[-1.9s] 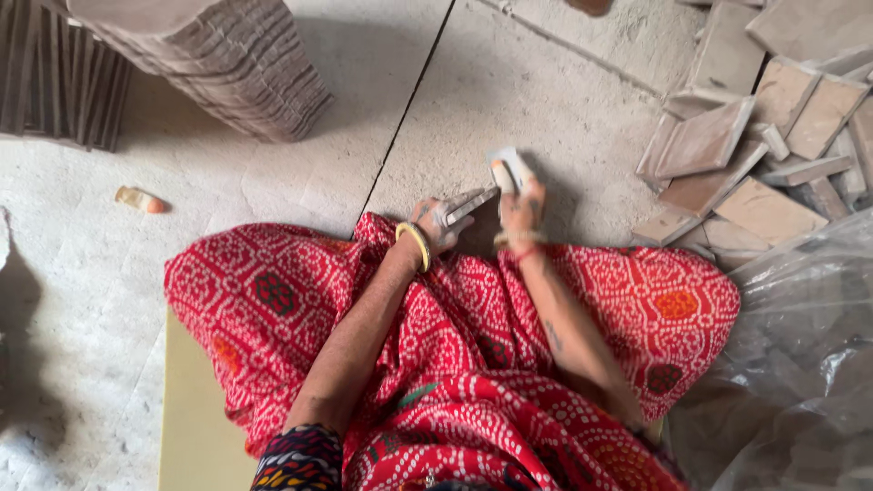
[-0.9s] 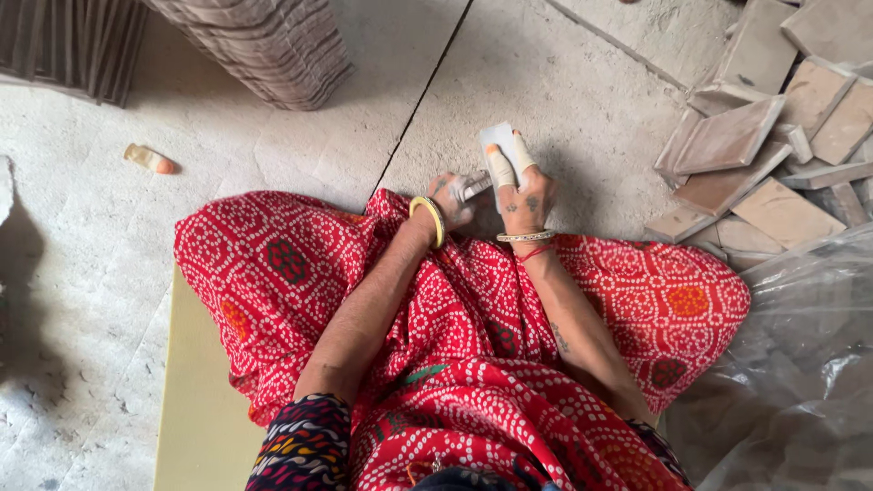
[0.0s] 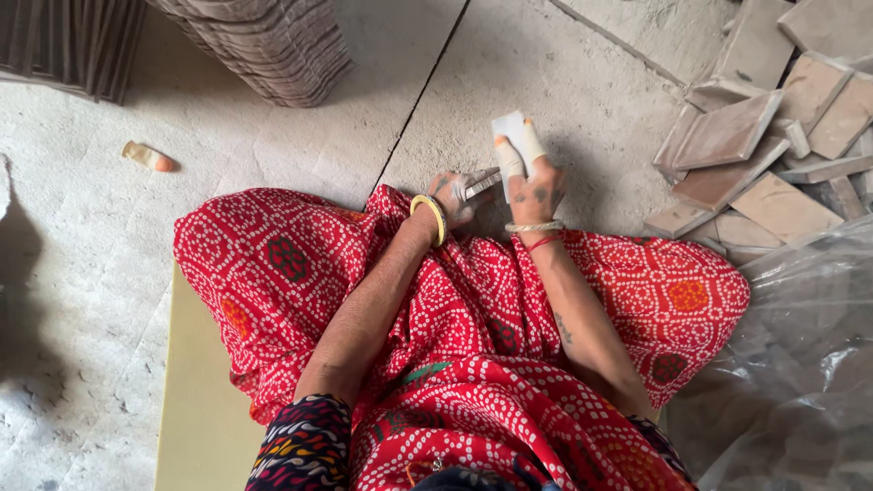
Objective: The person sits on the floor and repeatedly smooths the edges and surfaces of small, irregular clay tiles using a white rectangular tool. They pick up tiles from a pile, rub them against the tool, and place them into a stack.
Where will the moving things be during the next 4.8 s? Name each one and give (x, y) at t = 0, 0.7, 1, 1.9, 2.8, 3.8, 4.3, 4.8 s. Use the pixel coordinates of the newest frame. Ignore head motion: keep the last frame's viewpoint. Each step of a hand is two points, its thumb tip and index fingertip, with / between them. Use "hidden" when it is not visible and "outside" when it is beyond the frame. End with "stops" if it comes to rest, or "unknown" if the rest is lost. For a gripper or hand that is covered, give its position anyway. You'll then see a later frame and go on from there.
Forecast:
small brown clay tile: (483, 187) (484, 188) (487, 185) (485, 188) (488, 183) (487, 189) (497, 197) (492, 202)
left hand: (471, 201)/(498, 175) (486, 199)/(499, 186) (486, 201)/(502, 183) (489, 203)/(497, 189) (484, 200)/(496, 176) (483, 204)/(488, 166) (483, 220)/(499, 174) (483, 218)/(494, 178)
right hand: (508, 154)/(516, 141) (515, 168)/(520, 178) (509, 152)/(524, 138) (503, 165)/(512, 173) (497, 157)/(511, 165) (510, 157)/(521, 152) (526, 164)/(540, 148) (520, 164)/(525, 161)

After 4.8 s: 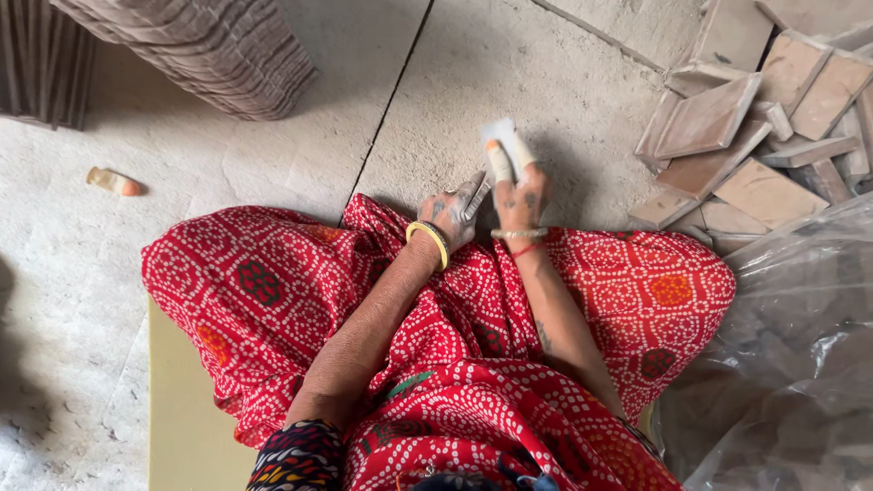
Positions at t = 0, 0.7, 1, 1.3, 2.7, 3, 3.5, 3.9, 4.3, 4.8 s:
white rectangular sanding block: (502, 147) (503, 135) (511, 139) (515, 158) (485, 163) (481, 159) (488, 145) (490, 153) (470, 164) (486, 154)
small brown clay tile: (477, 199) (478, 193) (475, 191) (476, 181) (462, 196) (468, 196) (475, 203) (474, 202) (462, 207) (466, 193)
left hand: (469, 216)/(478, 175) (465, 215)/(482, 173) (468, 210)/(483, 171) (476, 197)/(484, 170) (475, 228)/(471, 163) (467, 222)/(464, 172) (473, 229)/(472, 179) (462, 227)/(472, 179) (465, 224)/(461, 201) (465, 209)/(466, 182)
right hand: (502, 159)/(507, 156) (499, 159)/(515, 150) (507, 157)/(520, 136) (510, 159)/(518, 139) (484, 168)/(490, 154) (481, 161)/(485, 154) (486, 155)/(494, 144) (489, 154)/(490, 149) (478, 180)/(485, 176) (485, 160)/(490, 148)

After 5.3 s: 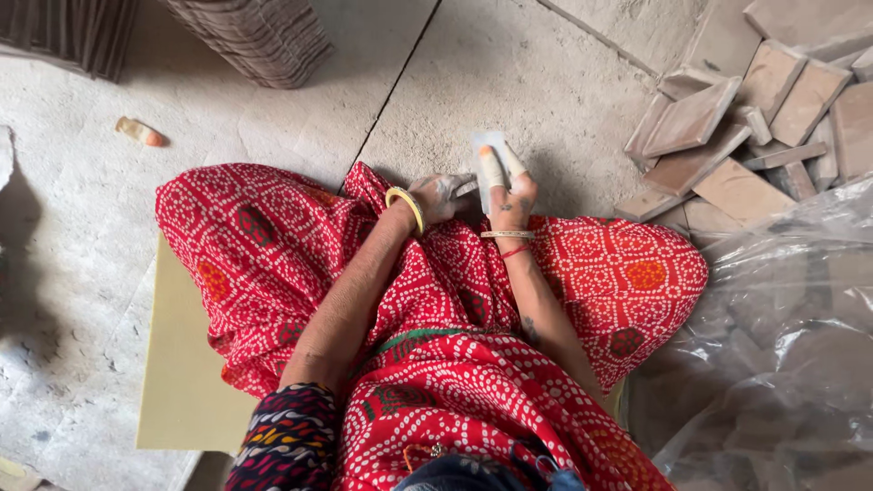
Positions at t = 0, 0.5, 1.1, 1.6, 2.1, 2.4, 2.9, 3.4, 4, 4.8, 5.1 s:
white rectangular sanding block: (490, 162) (492, 162) (494, 165) (508, 159) (489, 158) (491, 164) (463, 154) (482, 166) (488, 154) (511, 151) (492, 161)
small brown clay tile: (467, 190) (471, 189) (474, 193) (479, 198) (471, 190) (468, 194) (455, 193) (465, 193) (480, 202) (468, 188) (473, 191)
left hand: (463, 202)/(472, 176) (469, 209)/(474, 189) (465, 212)/(480, 188) (468, 216)/(491, 189) (465, 204)/(471, 187) (465, 208)/(472, 181) (468, 207)/(477, 178) (460, 214)/(478, 168) (464, 217)/(490, 191) (456, 215)/(486, 172) (463, 211)/(487, 178)
right hand: (487, 158)/(493, 144) (494, 175)/(501, 170) (498, 183)/(504, 187) (513, 167)/(517, 151) (495, 172)/(503, 168) (491, 168)/(501, 154) (473, 165)/(481, 161) (487, 168)/(493, 152) (494, 167)/(500, 162) (512, 155)/(520, 134) (496, 170)/(504, 167)

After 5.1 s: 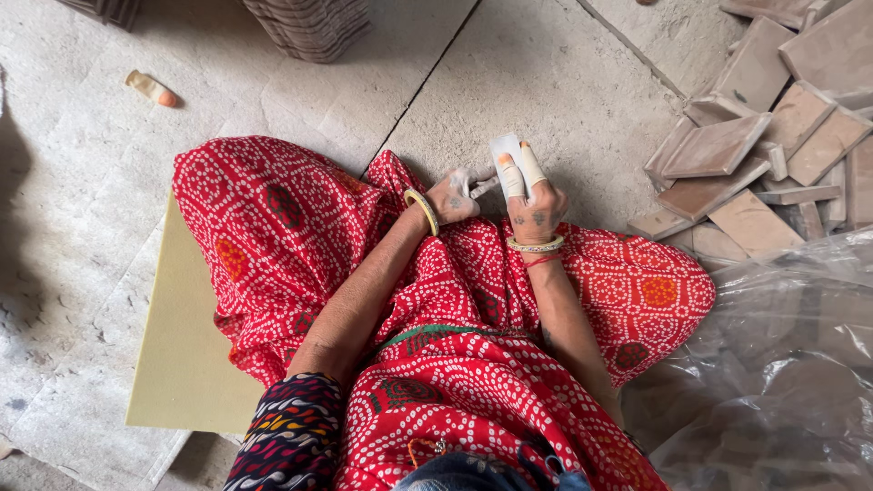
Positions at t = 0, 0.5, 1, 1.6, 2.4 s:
white rectangular sanding block: (509, 161) (509, 162) (498, 147) (522, 145) (476, 132)
small brown clay tile: (484, 188) (490, 199) (486, 184) (498, 184) (466, 175)
left hand: (472, 207)/(499, 176) (478, 212)/(499, 195) (495, 198)/(499, 168) (490, 204)/(508, 159) (489, 178)/(485, 160)
right hand: (512, 170)/(519, 168) (512, 166)/(521, 156) (500, 151)/(511, 152) (521, 142)/(527, 136) (487, 143)/(487, 126)

